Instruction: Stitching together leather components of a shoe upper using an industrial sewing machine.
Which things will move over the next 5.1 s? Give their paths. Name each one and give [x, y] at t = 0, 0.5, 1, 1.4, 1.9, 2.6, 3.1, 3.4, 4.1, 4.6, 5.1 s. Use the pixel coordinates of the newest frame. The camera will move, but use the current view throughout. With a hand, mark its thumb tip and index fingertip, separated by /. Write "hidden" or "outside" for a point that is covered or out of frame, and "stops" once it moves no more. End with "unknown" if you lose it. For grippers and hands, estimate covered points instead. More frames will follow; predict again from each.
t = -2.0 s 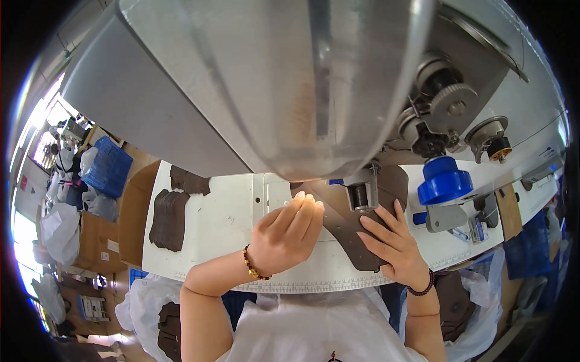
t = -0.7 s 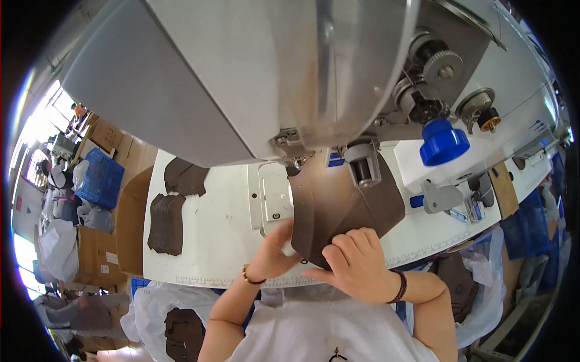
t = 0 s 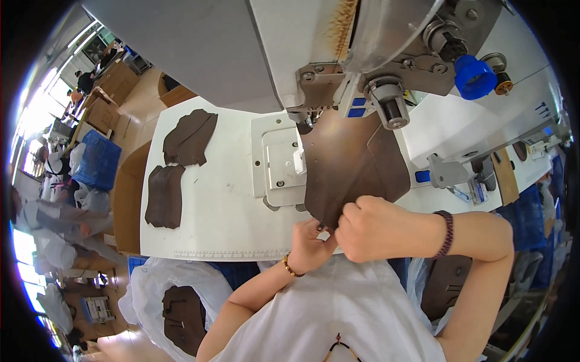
left hand: [343, 233]/[338, 226] [341, 232]/[340, 224] [341, 225]/[348, 231] [358, 229]/[369, 223] [302, 204]/[301, 197] [309, 217]/[321, 206] [290, 216]/[300, 208] [290, 207]/[300, 200] [298, 191]/[302, 186] [296, 186]/[307, 177] [302, 186]/[304, 182]
right hand: [360, 236]/[365, 232] [326, 230]/[352, 225] [375, 161]/[388, 167] [369, 232]/[352, 218] [360, 228]/[351, 209] [356, 229]/[348, 210] [332, 236]/[326, 218] [332, 230]/[326, 211] [340, 211]/[332, 195] unknown

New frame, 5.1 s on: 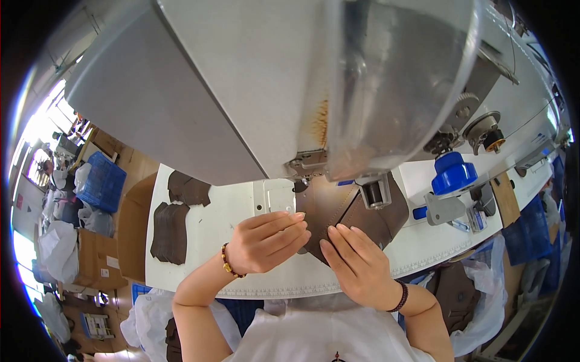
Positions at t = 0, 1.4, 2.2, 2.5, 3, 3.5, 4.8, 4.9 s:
brown leather shoe upper with black cord: [343, 208] [320, 193] [320, 197] [320, 193] [346, 210] [348, 211] [346, 206] [346, 206]
left hand: [300, 236]/[302, 233] [295, 216]/[310, 207] [300, 213]/[306, 206] [299, 210]/[308, 203] [300, 207]/[309, 194] [299, 205]/[309, 195] [295, 200]/[308, 189] [294, 200]/[304, 192]
right hand: [336, 261]/[328, 242] [333, 221]/[330, 208] [345, 228]/[336, 215] [352, 222]/[335, 205] [353, 209]/[333, 197] [350, 207]/[336, 198] [347, 196]/[329, 188] [347, 194]/[328, 186]

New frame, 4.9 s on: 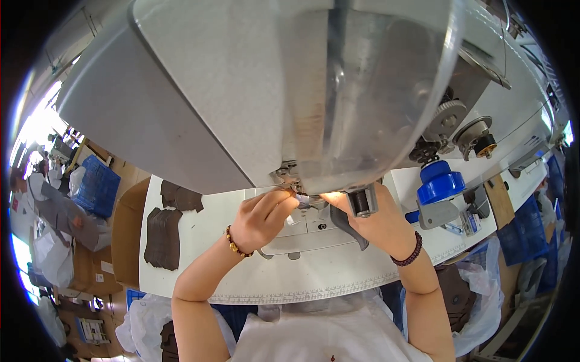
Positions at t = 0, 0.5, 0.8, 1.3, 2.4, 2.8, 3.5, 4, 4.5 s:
brown leather shoe upper with black cord: [337, 212] [337, 211] [338, 212] [336, 214] [330, 263] [163, 361] hidden hidden [169, 339]
left hand: [285, 206]/[295, 198] [286, 206]/[284, 204] [286, 200]/[282, 203] [290, 200]/[286, 206] [259, 322]/[249, 292] [133, 345]/[127, 336] [238, 255]/[241, 238] [294, 268]/[310, 255] [269, 256]/[272, 242]
right hand: [338, 199]/[319, 192] [340, 199]/[318, 190] [338, 199]/[319, 188] [343, 206]/[320, 193] [355, 308]/[359, 265] [301, 317]/[281, 286] [477, 271]/[479, 270] [458, 308]/[464, 309] [513, 250]/[507, 254]

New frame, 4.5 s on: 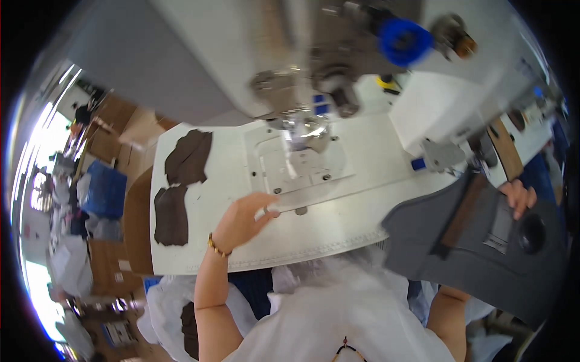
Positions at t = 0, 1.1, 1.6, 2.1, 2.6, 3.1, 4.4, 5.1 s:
brown leather shoe upper with round dial: [476, 244] [332, 195] [336, 195] [340, 197] [335, 192] [339, 192] [332, 180] [334, 176]
left hand: [275, 214]/[276, 199] [267, 179]/[264, 169] [294, 180]/[303, 171] [294, 178]/[304, 167] [290, 169]/[299, 152] [293, 167]/[300, 151] [286, 186]/[296, 170] [290, 180]/[297, 175]
right hand: [527, 195]/[521, 198] [332, 148]/[334, 139] [330, 150]/[333, 131] [335, 152]/[333, 141] [358, 139]/[347, 131] [360, 122]/[340, 120] [346, 214]/[325, 196] [342, 216]/[325, 193]

